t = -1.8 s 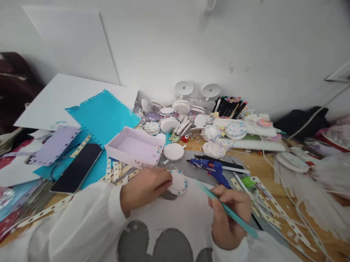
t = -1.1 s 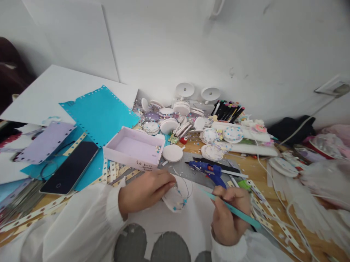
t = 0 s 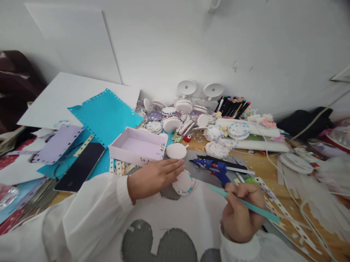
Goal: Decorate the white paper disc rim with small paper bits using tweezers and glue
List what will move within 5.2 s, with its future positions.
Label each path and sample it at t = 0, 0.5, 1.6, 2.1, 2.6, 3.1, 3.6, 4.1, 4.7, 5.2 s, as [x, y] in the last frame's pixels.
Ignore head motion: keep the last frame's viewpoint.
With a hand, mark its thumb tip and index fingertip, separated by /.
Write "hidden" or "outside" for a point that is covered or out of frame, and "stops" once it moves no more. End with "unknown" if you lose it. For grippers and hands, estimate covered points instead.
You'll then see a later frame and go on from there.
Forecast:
teal tweezers: [244, 204] [203, 225] [166, 211] [194, 202] [190, 205] [192, 208] [197, 197] [167, 201] [160, 217] [161, 214]
blue hot glue gun: [214, 167] [214, 167] [214, 167] [214, 167] [214, 167] [214, 167] [214, 167] [214, 167] [214, 167] [239, 159]
tiny white paper bit: hidden hidden hidden [177, 187] [171, 192] [172, 194] [183, 176] [161, 183] [163, 180] [166, 184]
left hand: [178, 180]/[187, 170] [157, 177]/[174, 171] [143, 162]/[136, 187] [160, 176]/[164, 184] [170, 193]/[171, 196] [171, 195]/[171, 199] [167, 187]/[169, 215] [170, 195]/[155, 220] [169, 195]/[162, 223] [172, 200]/[163, 230]
right hand: [230, 189]/[238, 200] [192, 220]/[193, 218] [169, 216]/[164, 225] [196, 206]/[195, 208] [194, 208]/[193, 210] [194, 209]/[202, 229] [195, 200]/[188, 205] [172, 227]/[164, 230] [220, 182]/[229, 172] [225, 169]/[233, 166]

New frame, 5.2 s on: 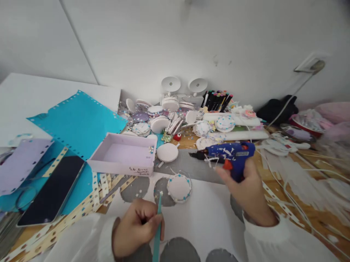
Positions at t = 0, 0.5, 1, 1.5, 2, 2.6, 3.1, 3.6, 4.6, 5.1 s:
white paper disc with blue-dotted rim: [179, 188] [179, 188] [179, 188] [179, 188] [179, 188] [179, 188] [179, 188] [179, 188] [178, 194] [177, 195]
teal tweezers: [158, 230] [164, 223] [164, 223] [165, 224] [163, 227] [161, 249] [196, 251] [229, 218] [232, 210] [219, 209]
blue hot glue gun: [231, 154] [210, 185] [208, 186] [209, 187] [225, 170] [209, 166] stops
tiny white paper bit: [161, 193] [168, 204] [169, 204] [169, 205] [168, 205] [166, 202] [187, 197] [200, 186] [194, 193] [189, 195]
left hand: [168, 212]/[162, 245] [170, 224]/[155, 258] [173, 224]/[154, 261] [173, 226]/[154, 261] [171, 226]/[151, 257] [174, 226]/[152, 260] [195, 219]/[180, 253] [187, 195]/[188, 188] [181, 209]/[185, 175] [184, 207]/[183, 180]
right hand: [219, 166]/[226, 161] [207, 192]/[210, 188] [205, 194]/[207, 185] [205, 195]/[205, 184] [213, 175]/[222, 175] [210, 175]/[215, 166] [212, 251]/[217, 255] [223, 210]/[235, 235] [229, 202]/[241, 217] unknown

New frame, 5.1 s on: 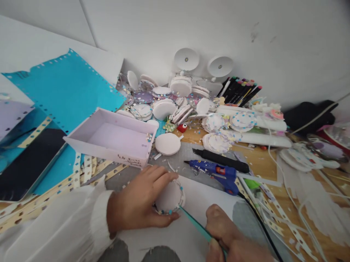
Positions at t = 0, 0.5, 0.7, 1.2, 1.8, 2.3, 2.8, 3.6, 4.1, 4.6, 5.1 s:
white paper disc with blue-dotted rim: [169, 196] [170, 197] [171, 200] [171, 202] [170, 202] [171, 200] [178, 196] [174, 172] [167, 183] [163, 181] [165, 178]
teal tweezers: [226, 239] [208, 231] [222, 235] [219, 227] [220, 225] [240, 211] [231, 220] outside outside outside [154, 260]
left hand: [176, 213]/[180, 180] [176, 215]/[179, 180] [176, 221]/[179, 182] [175, 222]/[179, 184] [174, 220]/[178, 183] [175, 226]/[178, 173] [148, 215]/[155, 186] [155, 185]/[148, 189] [147, 191]/[142, 194] [145, 181]/[154, 179] [108, 175]/[100, 217]

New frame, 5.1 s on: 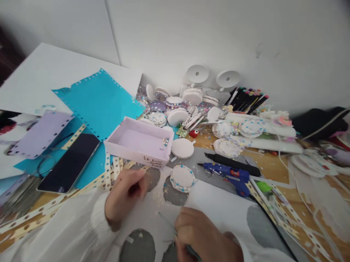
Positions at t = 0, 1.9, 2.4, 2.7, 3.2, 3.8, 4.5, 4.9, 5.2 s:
teal tweezers: [183, 241] [193, 225] [193, 228] [193, 224] [192, 224] [194, 225] [200, 222] [204, 218] [209, 212]
left hand: [144, 169]/[139, 202] [168, 196]/[174, 199] [170, 198]/[174, 203] [171, 197]/[175, 203] [173, 200]/[176, 204] [174, 196]/[177, 204] [171, 198]/[176, 206] [172, 203]/[173, 203] [169, 196]/[169, 199]
right hand: [183, 234]/[178, 250] [195, 221]/outside [196, 223]/[204, 260] [197, 226]/[208, 259] [195, 223]/[206, 255] [198, 225]/[213, 260] [203, 216]/[217, 238] [202, 209]/[214, 222] [207, 203]/[219, 215]

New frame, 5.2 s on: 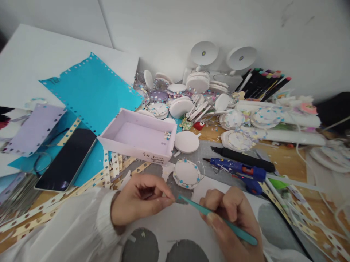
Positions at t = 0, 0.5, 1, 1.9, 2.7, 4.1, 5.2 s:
teal tweezers: [218, 219] [229, 223] outside [155, 234] [158, 235] [164, 259] [245, 233]
blue hot glue gun: [242, 171] [242, 171] [242, 171] [238, 172] [235, 197] [251, 172] [251, 172]
tiny blue paper bit: [179, 196] [190, 193] [202, 245] [168, 186] [175, 202] [174, 203] [205, 199]
left hand: [171, 198]/[172, 202] [102, 196]/[96, 215] outside [169, 207]/[164, 231] [177, 217]/[160, 251] [180, 224]/[173, 255] [184, 188]/[190, 189]
right hand: [215, 208]/[230, 222] [220, 208]/[237, 225] outside [241, 181]/[245, 177] [218, 199]/[219, 197] [274, 208]/[297, 218] [235, 218]/[250, 241]

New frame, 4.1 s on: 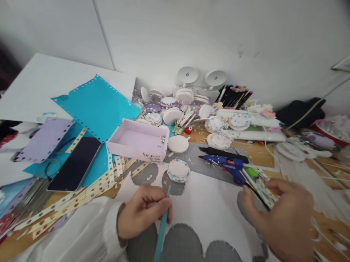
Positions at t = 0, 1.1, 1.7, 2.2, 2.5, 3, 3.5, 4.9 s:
white paper disc with blue-dotted rim: [178, 170] [180, 171] [184, 180] [183, 180] [186, 182] [187, 181] [180, 176] [182, 179]
teal tweezers: [163, 224] [219, 199] [214, 199] [212, 201] [223, 196] [219, 187] [222, 195] [219, 194]
tiny blue paper bit: [170, 186] [192, 182] [191, 183] [190, 184] stops
left hand: [174, 197]/[170, 224] [177, 177]/[182, 178] [182, 188]/[188, 188] [181, 188]/[187, 187] [183, 189]/[190, 188] [183, 188]/[188, 188] [182, 185]/[187, 186] [180, 187]/[188, 187]
right hand: [243, 185]/[256, 189] [212, 190]/[222, 204] [208, 195]/[223, 209] [205, 198]/[218, 213] [211, 187]/[217, 197] [214, 181]/[217, 187] [210, 188]/[215, 194] [209, 187]/[211, 193]

